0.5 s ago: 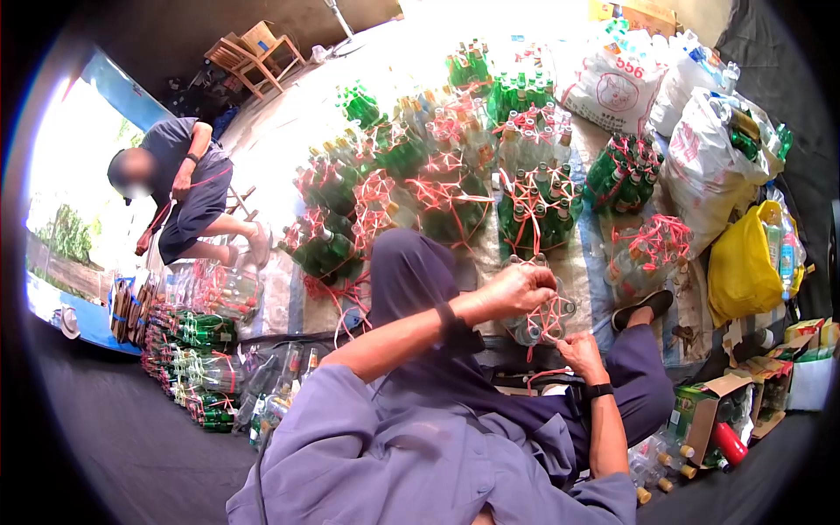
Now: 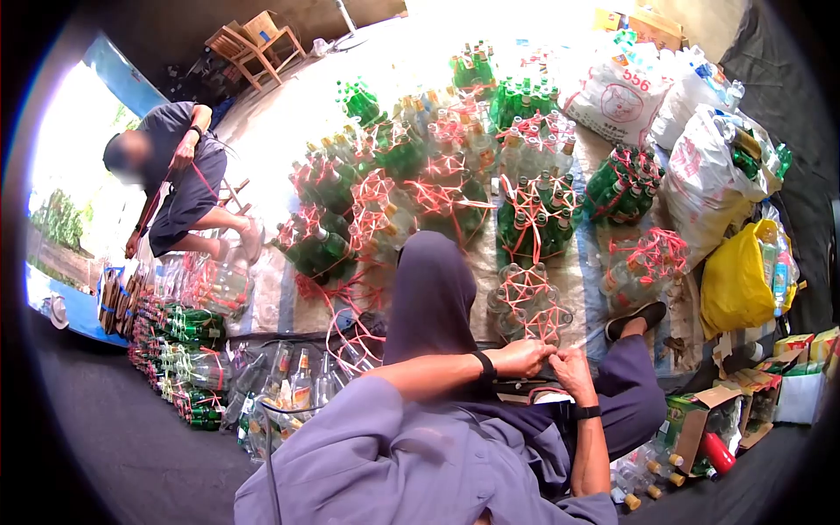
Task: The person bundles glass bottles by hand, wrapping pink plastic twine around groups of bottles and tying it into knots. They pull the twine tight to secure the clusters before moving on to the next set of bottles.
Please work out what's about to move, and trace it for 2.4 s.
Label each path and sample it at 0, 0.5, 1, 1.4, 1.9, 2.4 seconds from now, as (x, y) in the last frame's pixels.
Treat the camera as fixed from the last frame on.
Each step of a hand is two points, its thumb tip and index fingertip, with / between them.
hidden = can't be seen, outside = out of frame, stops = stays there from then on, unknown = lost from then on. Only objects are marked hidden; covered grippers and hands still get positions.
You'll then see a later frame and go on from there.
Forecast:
pink plastic twine: (542, 336) (543, 341) (546, 353) (542, 352) (546, 355) (544, 339)
left hand: (542, 358)/(548, 351) (551, 371)/(547, 364) (551, 381)/(547, 374) (545, 389)/(543, 387) (539, 393)/(539, 390) (547, 359)/(559, 354)
right hand: (553, 353)/(559, 365) (559, 365)/(563, 377) (584, 372)/(578, 379) (559, 359)/(554, 370) (551, 350)/(545, 352) (548, 352)/(546, 358)

